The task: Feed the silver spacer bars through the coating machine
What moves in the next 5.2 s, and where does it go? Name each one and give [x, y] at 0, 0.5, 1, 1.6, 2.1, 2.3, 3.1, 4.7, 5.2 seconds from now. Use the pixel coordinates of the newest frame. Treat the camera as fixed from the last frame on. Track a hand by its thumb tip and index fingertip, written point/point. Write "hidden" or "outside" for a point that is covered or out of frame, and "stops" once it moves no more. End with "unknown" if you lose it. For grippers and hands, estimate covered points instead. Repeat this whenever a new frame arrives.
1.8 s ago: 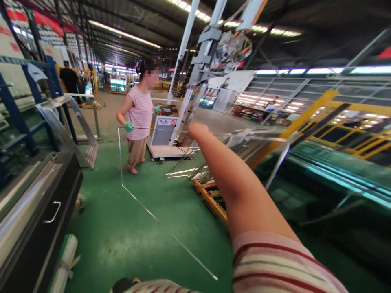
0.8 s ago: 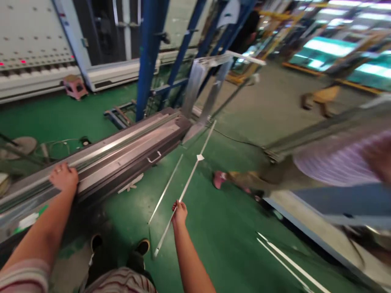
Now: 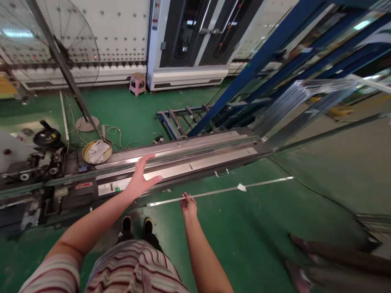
silver rectangular spacer bar frame: [214, 192] [220, 198] [228, 205] [228, 193] [186, 195] [173, 201] [187, 206] [167, 203] [163, 164]
small white paper label: [242, 187] [244, 195] [245, 204] [259, 186] [222, 180] [205, 187] hidden [125, 174] [125, 174]

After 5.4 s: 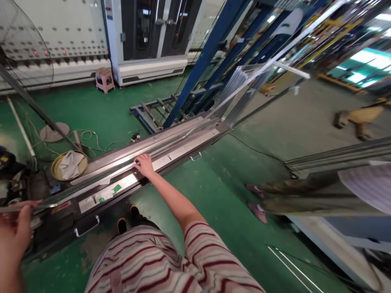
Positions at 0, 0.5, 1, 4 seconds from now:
silver rectangular spacer bar frame: [150, 155] [162, 148] [159, 150] outside
right hand: [133, 164]/[135, 163] [164, 148]/[169, 144] [163, 151]/[166, 148] outside

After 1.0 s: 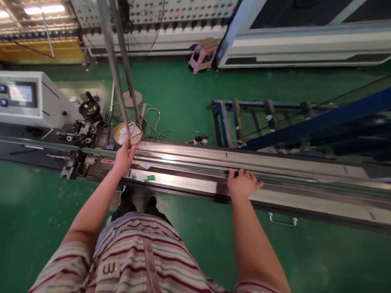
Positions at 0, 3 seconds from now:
silver rectangular spacer bar frame: [229, 171] [14, 148]
left hand: [135, 147]/[130, 133] [19, 156]/[15, 156]
right hand: [233, 172]/[240, 171] [40, 141]/[38, 145]

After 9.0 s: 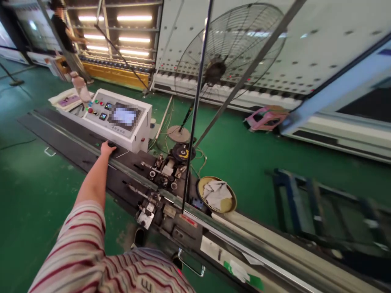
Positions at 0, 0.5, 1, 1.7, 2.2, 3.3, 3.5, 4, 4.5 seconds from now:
left hand: [117, 145]/[113, 142] [141, 138]/[137, 134] [333, 209]/[282, 171] outside outside outside outside outside outside

